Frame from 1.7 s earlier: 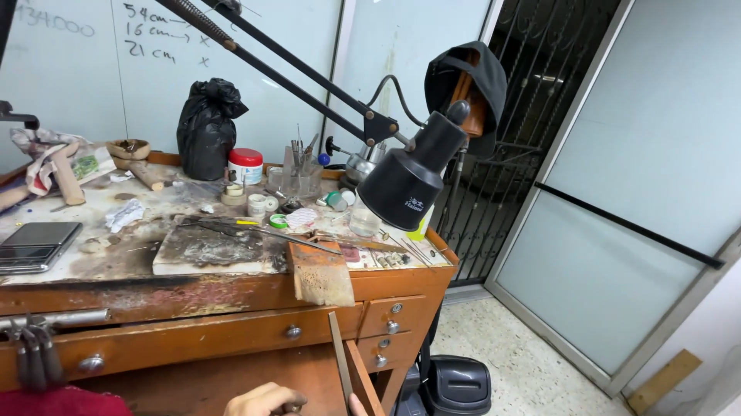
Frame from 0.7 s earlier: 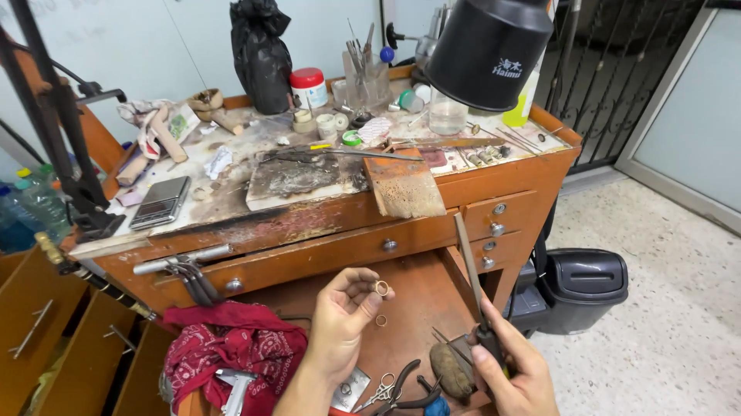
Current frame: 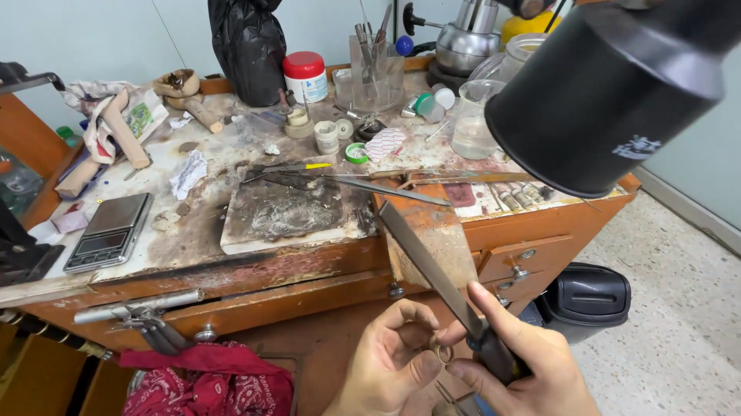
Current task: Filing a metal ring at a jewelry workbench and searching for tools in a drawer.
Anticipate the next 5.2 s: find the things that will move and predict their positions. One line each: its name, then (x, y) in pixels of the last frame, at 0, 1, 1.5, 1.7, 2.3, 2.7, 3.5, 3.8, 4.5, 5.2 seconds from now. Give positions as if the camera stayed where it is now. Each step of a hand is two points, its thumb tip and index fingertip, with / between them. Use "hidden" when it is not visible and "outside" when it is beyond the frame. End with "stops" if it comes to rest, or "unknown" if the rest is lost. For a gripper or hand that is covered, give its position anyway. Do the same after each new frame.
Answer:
flat metal file with black handle: (448, 294) (478, 341) (475, 340) (457, 286) (477, 336) (471, 332) (423, 232) (451, 292) (460, 329) (459, 293)
small gold ring: (443, 352) (426, 302) (432, 300) (435, 299) hidden hidden (433, 303) (435, 301) (442, 301) (435, 301)
left hand: (439, 356)/(431, 328) (424, 303)/(437, 308) (434, 301)/(447, 298) (433, 303)/(436, 307) (442, 304)/(444, 300) (438, 303)/(442, 301) (424, 307)/(447, 287) (429, 301)/(439, 306) (439, 301)/(447, 303) (433, 301)/(438, 305)
right hand: (455, 367)/(472, 286) outside/(490, 363) (527, 407)/(491, 358) (507, 372)/(481, 313) (539, 399)/(492, 350) (522, 394)/(484, 346) (442, 320)/(457, 244) (516, 372)/(479, 315) (528, 398)/(481, 345) (510, 378)/(475, 323)

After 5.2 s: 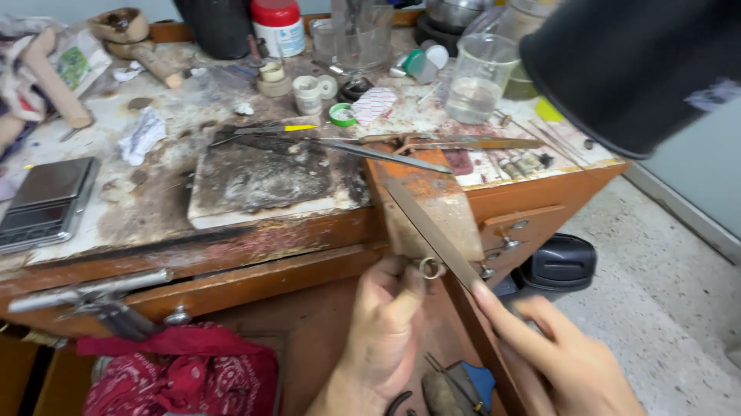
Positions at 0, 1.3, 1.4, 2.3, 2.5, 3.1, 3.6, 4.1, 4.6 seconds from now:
flat metal file with black handle: (453, 259) (408, 194) (406, 193) (466, 246) (449, 284) (438, 234) (444, 219) (411, 195) (462, 295)
left hand: (427, 268)/(432, 272) (420, 275)/(441, 250) (419, 274)/(441, 250) (424, 265)/(431, 270) (426, 265)/(436, 271) (422, 267)/(430, 271) (421, 266)/(426, 274) (420, 270)/(438, 254) (421, 267)/(429, 285)
right hand: (504, 341)/(470, 289) (431, 287)/(447, 211) (431, 286)/(445, 210) (508, 334)/(482, 279) (507, 350)/(471, 306) (486, 324)/(462, 267) (478, 309)/(473, 235) (435, 286)/(454, 198) (509, 359)/(478, 313)

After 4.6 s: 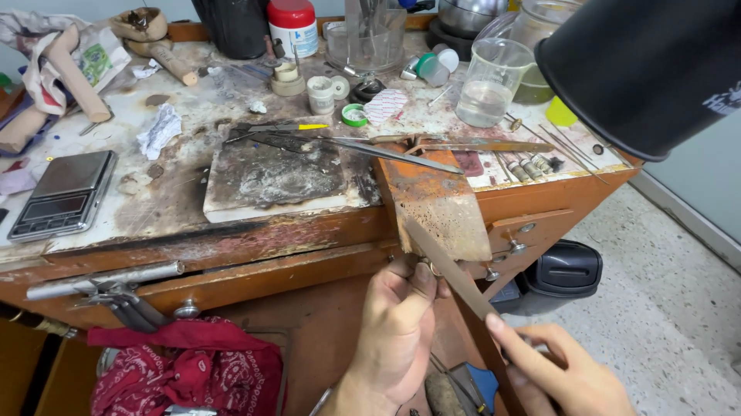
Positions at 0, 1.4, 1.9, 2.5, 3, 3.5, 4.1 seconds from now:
flat metal file with black handle: (470, 294) (451, 228) (423, 193) (467, 293) (459, 287) (440, 265) (451, 236)
left hand: (432, 264)/(439, 282) (432, 266)/(442, 263) (431, 269)/(446, 252) (431, 265)/(439, 283) (434, 265)/(437, 287) (435, 266)/(441, 273) (435, 265)/(444, 269)
right hand: (516, 359)/(486, 313) (477, 314)/(512, 213) (449, 279)/(473, 188) (519, 362)/(487, 310) (504, 354)/(477, 306) (499, 349)/(467, 289) (501, 322)/(474, 264)

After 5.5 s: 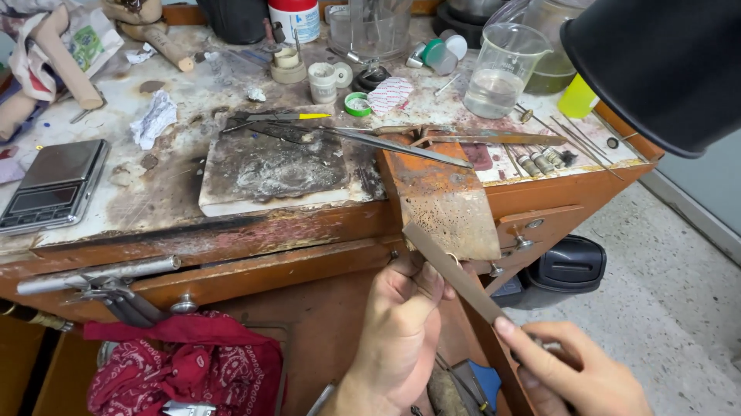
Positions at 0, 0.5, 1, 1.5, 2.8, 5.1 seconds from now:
flat metal file with black handle: (478, 299) (474, 280) (465, 291) (502, 206) (521, 208) (475, 339)
small gold ring: (449, 261) (442, 264) (452, 264) (452, 307) (458, 316) (434, 263)
left hand: (441, 268)/(443, 291) (437, 264)/(444, 268) (439, 265)/(443, 284) (437, 305)/(447, 310) (454, 325)/(461, 319) (437, 265)/(434, 272)
right hand: (531, 357)/(496, 318) (526, 352)/(493, 301) (522, 358)/(489, 309) (458, 330)/(516, 225) (463, 332)/(523, 235) (456, 381)/(470, 362)

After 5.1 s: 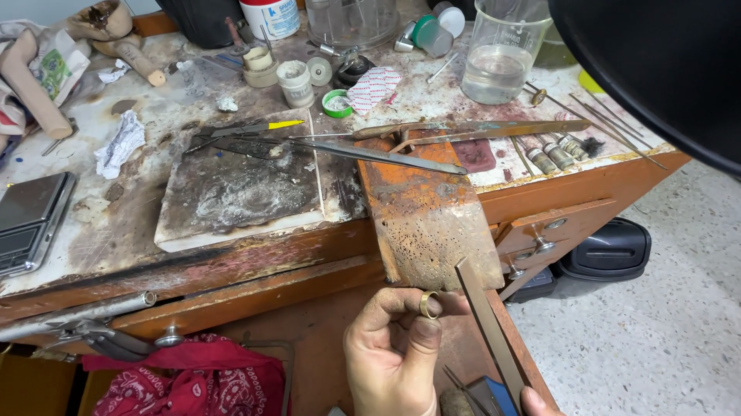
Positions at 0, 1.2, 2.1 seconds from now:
flat metal file with black handle: (500, 350) (475, 358) (498, 339)
small gold ring: (431, 305) hidden (435, 325)
left hand: (431, 313)/(434, 312) (441, 297)/(438, 311) (430, 334)/(441, 333)
right hand: (481, 397)/(496, 376) (472, 374)/(483, 411) (535, 353)/(527, 395)

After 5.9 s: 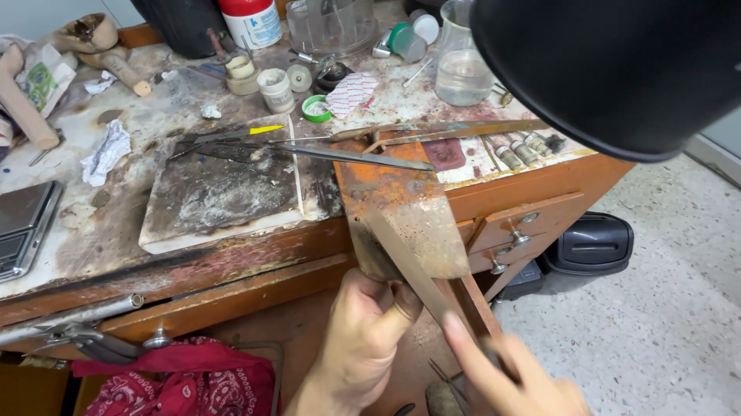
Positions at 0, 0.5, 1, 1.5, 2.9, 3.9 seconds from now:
flat metal file with black handle: (433, 298) (455, 320) (461, 332) (502, 265) (498, 236) (564, 220)
small gold ring: hidden hidden hidden (422, 315) (440, 347) (449, 352)
left hand: (423, 287)/(440, 263) (431, 282)/(442, 261) (437, 285)/(440, 268) (428, 315)/(435, 311) (420, 339)/(439, 339) (436, 362)/(456, 358)
right hand: (472, 376)/(436, 297) (492, 368)/(464, 321) (494, 382)/(462, 331) (465, 366)/(521, 277) (435, 363)/(539, 249) (451, 381)/(558, 252)

